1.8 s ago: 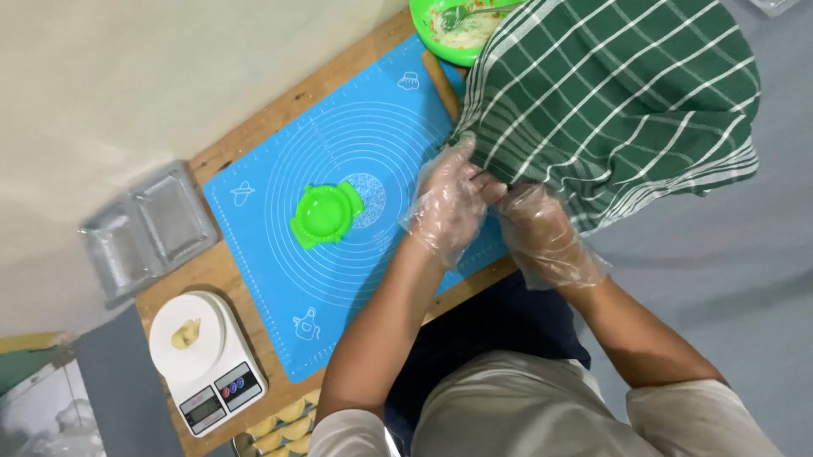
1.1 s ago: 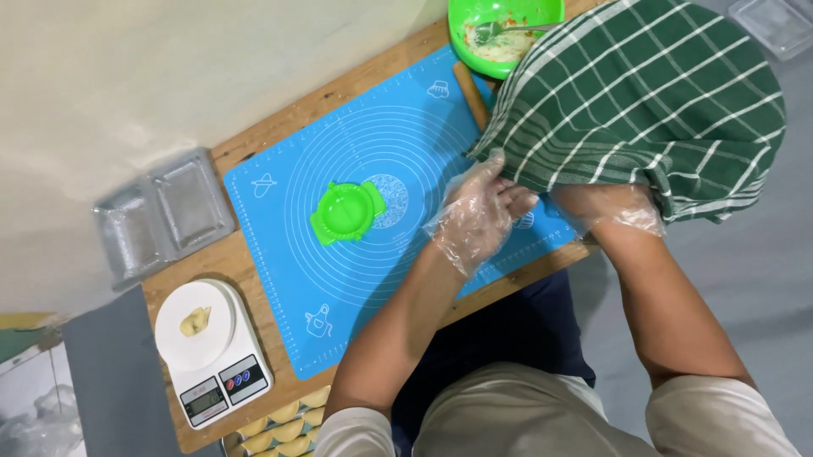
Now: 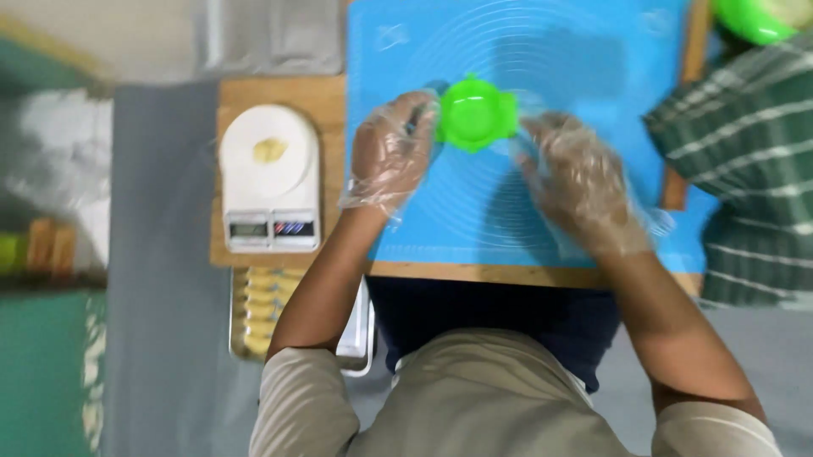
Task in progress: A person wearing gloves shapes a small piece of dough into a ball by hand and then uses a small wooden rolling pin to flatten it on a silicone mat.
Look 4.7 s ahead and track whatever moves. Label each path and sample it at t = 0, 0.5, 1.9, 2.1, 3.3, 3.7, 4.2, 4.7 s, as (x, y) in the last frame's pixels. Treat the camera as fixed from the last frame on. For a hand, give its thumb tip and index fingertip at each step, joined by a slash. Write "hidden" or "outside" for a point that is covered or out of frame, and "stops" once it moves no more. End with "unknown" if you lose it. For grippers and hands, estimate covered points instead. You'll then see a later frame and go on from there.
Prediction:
small piece of yellow dough: (268, 151) (275, 144) (516, 94) (526, 82) (514, 96) (519, 96) (527, 82) (527, 88)
green plastic dumpling mold: (474, 114) (458, 110) (384, 107) stops
left hand: (434, 114)/(435, 103) (284, 134)/(244, 129) (510, 102)/(504, 82) (522, 86)/(522, 77) (511, 101)/(505, 82) (515, 95)/(507, 85) (523, 95)/(523, 70) (526, 96)/(527, 77)
right hand: (509, 155)/(539, 140) (484, 103)/(496, 91) (515, 96)/(526, 66) (513, 84)/(521, 78) (503, 101)/(527, 71) (501, 105)/(519, 80) (528, 83)/(543, 53) (533, 79)/(547, 78)

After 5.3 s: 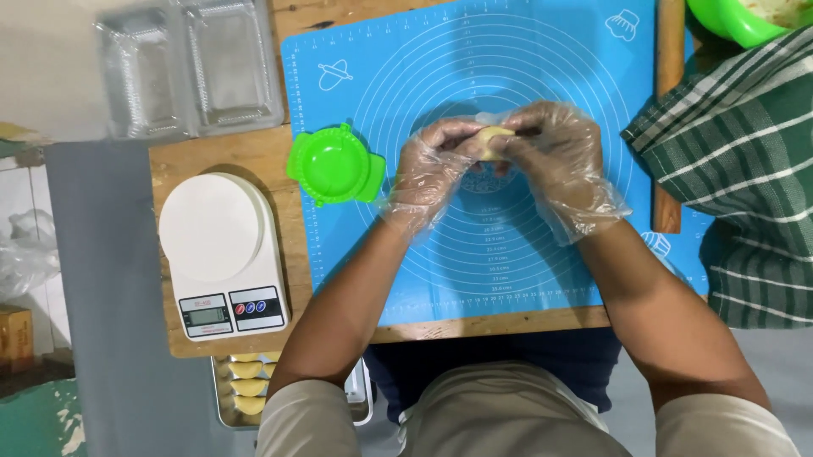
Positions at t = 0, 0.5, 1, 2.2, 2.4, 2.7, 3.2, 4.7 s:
small piece of yellow dough: (492, 141) (482, 149) (490, 136) (482, 142) (484, 145) (475, 146) (483, 141) (483, 143)
left hand: (493, 141)/(484, 120) (482, 142)/(471, 133) (484, 135)/(476, 125) (474, 140)/(469, 122) (478, 135)/(470, 135) (466, 124)/(460, 122) (471, 133)/(473, 131) (471, 131)/(475, 126)
right hand: (489, 140)/(502, 130) (473, 146)/(480, 129) (487, 138)/(494, 132) (481, 147)/(484, 139) (488, 142)/(497, 156) (471, 156)/(476, 126) (479, 150)/(491, 129) (486, 142)/(483, 129)

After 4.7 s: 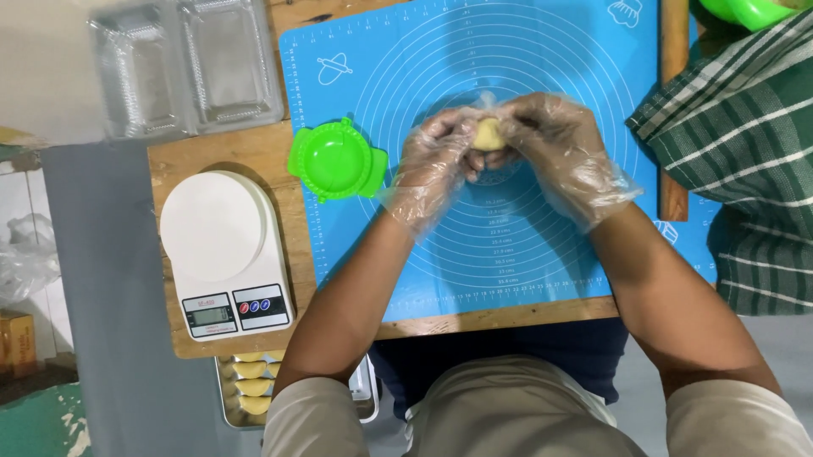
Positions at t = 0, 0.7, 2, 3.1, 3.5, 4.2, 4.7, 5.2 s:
right hand: (491, 132)/(488, 119) (484, 128)/(492, 123) (488, 145)/(494, 129) (501, 127)/(500, 120) (495, 127)/(504, 130) (482, 139)/(498, 131) (488, 134)/(496, 129) (492, 128)/(499, 122)

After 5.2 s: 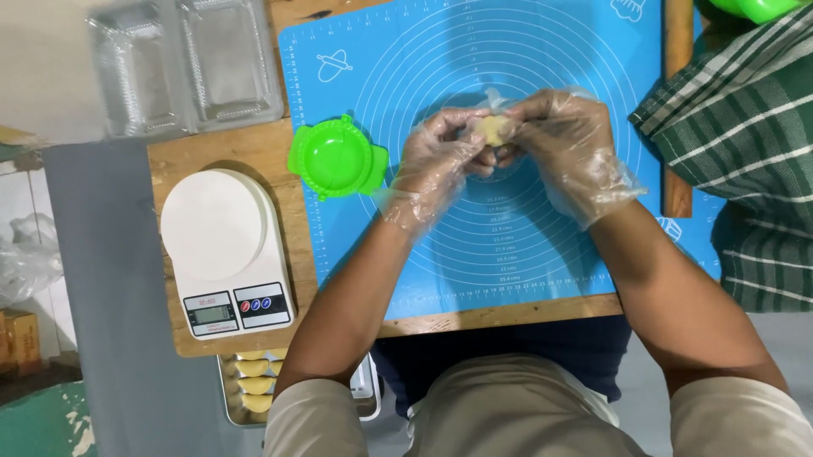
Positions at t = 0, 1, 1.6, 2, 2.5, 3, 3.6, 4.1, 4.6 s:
left hand: (482, 124)/(484, 115) (477, 125)/(486, 114) (466, 124)/(467, 113) (476, 124)/(476, 116) (462, 118)/(467, 108) (479, 126)/(483, 119) (472, 118)/(476, 126) (469, 113)/(472, 126) (461, 112)/(456, 121)
right hand: (494, 124)/(500, 118) (497, 123)/(505, 122) (489, 144)/(488, 119) (497, 130)/(504, 120) (492, 143)/(489, 114) (494, 124)/(502, 117) (497, 141)/(496, 115) (499, 125)/(501, 117) (492, 134)/(494, 131)

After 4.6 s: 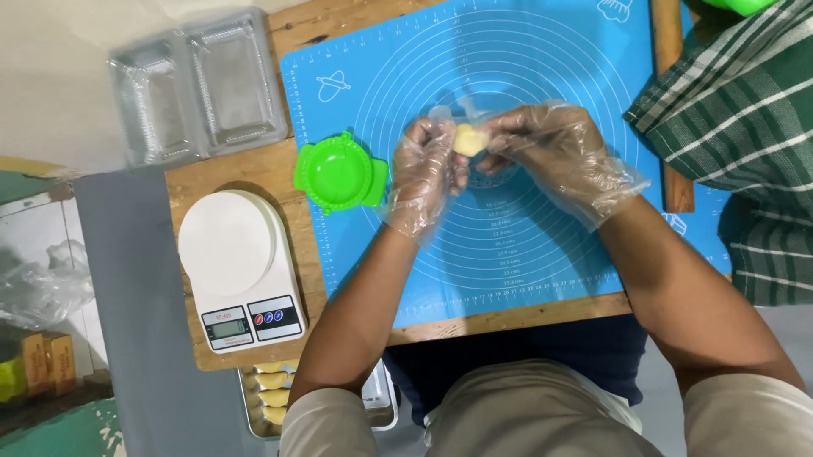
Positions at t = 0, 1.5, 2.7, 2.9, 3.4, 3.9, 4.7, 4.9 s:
small piece of yellow dough: (469, 140) (478, 135) (477, 135) (473, 134) (477, 138) (473, 122) (438, 134) (414, 126)
left hand: (453, 122)/(448, 131) (491, 142)/(478, 124) (494, 143)/(471, 121) (488, 136)/(467, 112) (485, 136)/(463, 112) (492, 133)/(469, 109) (414, 110)/(448, 101) (392, 109)/(406, 92)
right hand: (481, 142)/(483, 139) (483, 133)/(489, 121) (477, 135)/(489, 124) (477, 140)/(490, 119) (476, 133)/(486, 122) (477, 124)/(487, 111) (457, 157)/(460, 118) (416, 234)/(430, 177)

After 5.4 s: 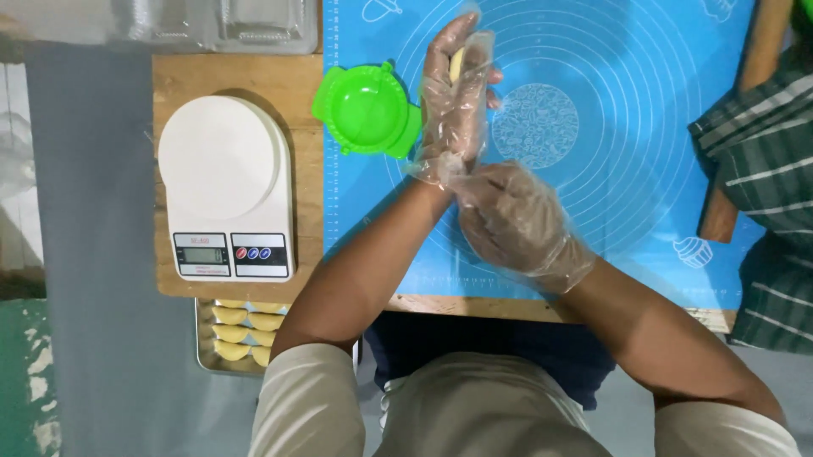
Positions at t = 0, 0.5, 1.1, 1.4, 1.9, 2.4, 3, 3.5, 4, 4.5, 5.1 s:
small piece of yellow dough: (457, 63) (450, 56) (503, 85) (484, 87) (472, 93) hidden hidden (515, 133) (563, 103) (556, 109) (560, 114)
left hand: (483, 48)/(470, 14) (495, 49)/(464, 24) (458, 44)/(535, 36) (447, 45)/(512, 37) (462, 68)/(498, 59) (608, 207)/(602, 174) (565, 212)/(579, 206) (489, 94)/(525, 81) (561, 121)/(552, 98) (569, 125)/(551, 98) (551, 121)/(546, 105)
right hand: (462, 193)/(466, 188) (481, 160)/(474, 175) (448, 187)/(457, 185) (492, 100)/(512, 99) (544, 155)/(548, 86) (665, 58)/outside (633, 95)/outside (564, 129)/(567, 85) (570, 104)/(583, 94) (557, 100)/(574, 94) (575, 111)/(586, 105)

